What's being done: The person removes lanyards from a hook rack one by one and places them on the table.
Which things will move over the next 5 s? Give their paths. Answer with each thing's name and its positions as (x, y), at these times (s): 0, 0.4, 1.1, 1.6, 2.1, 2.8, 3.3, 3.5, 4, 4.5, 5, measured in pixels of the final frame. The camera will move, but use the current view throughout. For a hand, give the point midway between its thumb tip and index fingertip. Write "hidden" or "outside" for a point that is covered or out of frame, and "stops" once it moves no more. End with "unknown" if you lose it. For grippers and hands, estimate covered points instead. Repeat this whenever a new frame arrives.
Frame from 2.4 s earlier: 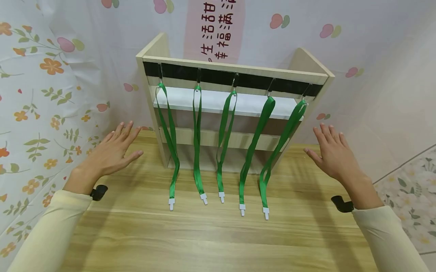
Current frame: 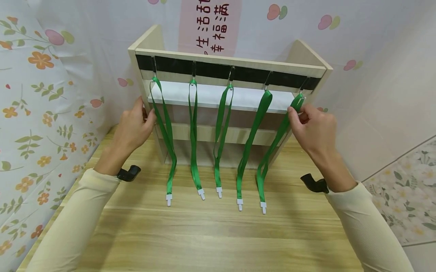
green lanyard with white clip: (272, 147) (272, 146) (274, 147) (303, 136) (356, 111) (349, 119) (353, 141) (347, 145) (322, 148) (310, 150) (312, 160)
right hand: (298, 113) (296, 109) (302, 107) (343, 88) (405, 60) (389, 82) (386, 99) (375, 105) (345, 117) (334, 137) (337, 149)

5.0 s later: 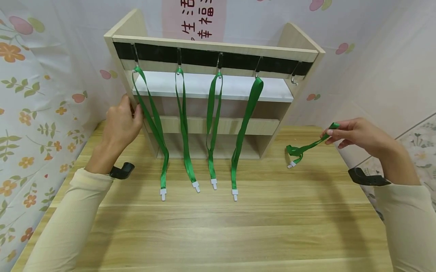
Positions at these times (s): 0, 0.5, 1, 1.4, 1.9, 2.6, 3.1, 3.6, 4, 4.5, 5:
green lanyard with white clip: (305, 148) (303, 156) (301, 155) (297, 151) (291, 152) stops
right hand: (330, 136) (327, 141) (323, 140) (315, 143) (302, 149) (305, 150) (311, 135) (305, 116) (285, 108) (258, 105) (263, 93)

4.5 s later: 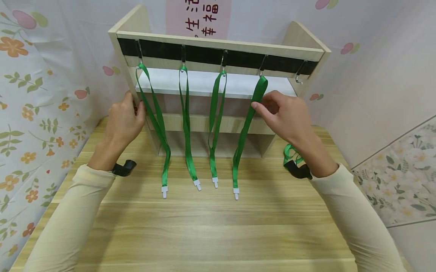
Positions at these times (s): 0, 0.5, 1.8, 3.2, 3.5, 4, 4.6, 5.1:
green lanyard with white clip: (244, 133) (248, 134) (308, 117) (284, 153) (287, 165) (278, 173) (270, 175) (270, 176)
right hand: (261, 104) (267, 92) (333, 83) (319, 127) (317, 145) (301, 170) (278, 166) (277, 167)

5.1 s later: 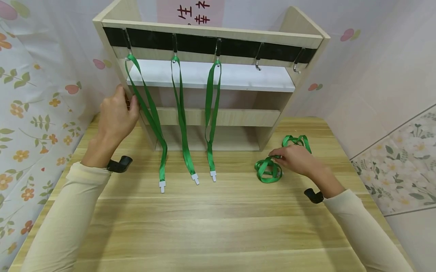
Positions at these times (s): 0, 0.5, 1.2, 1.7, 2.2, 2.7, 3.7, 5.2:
green lanyard with white clip: (211, 119) (211, 119) (211, 119) (211, 119) (211, 119) (211, 119) (211, 119) (239, 108)
right hand: (275, 160) (277, 164) (279, 163) (283, 151) (274, 135) (259, 119) (222, 91) (253, 49)

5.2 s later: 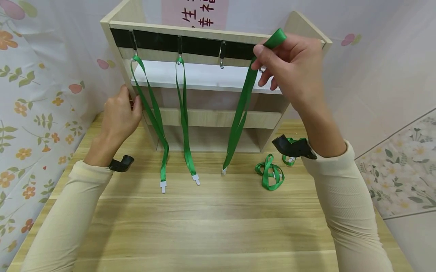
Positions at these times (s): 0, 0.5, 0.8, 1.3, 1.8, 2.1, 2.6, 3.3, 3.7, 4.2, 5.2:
green lanyard with white clip: (242, 110) (232, 113) (240, 129) (247, 146) (241, 157) (237, 158) (231, 157) (228, 163) (229, 164) (230, 167) (230, 169)
right hand: (257, 52) (242, 80) (253, 98) (261, 113) (250, 125) (238, 130) (224, 139) (236, 160) (240, 160) (236, 163) (236, 161)

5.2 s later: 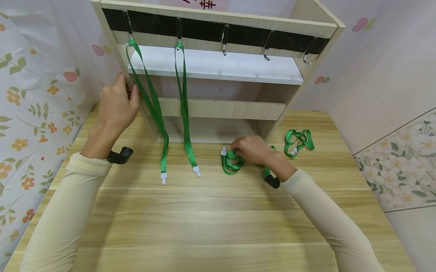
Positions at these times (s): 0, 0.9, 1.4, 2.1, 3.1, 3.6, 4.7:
green lanyard with white clip: (185, 110) (185, 110) (185, 110) (185, 110) (187, 106) (186, 100) (199, 145)
right hand: (237, 154) (228, 126) (204, 94) (180, 75) (183, 54) (176, 52) (213, 116)

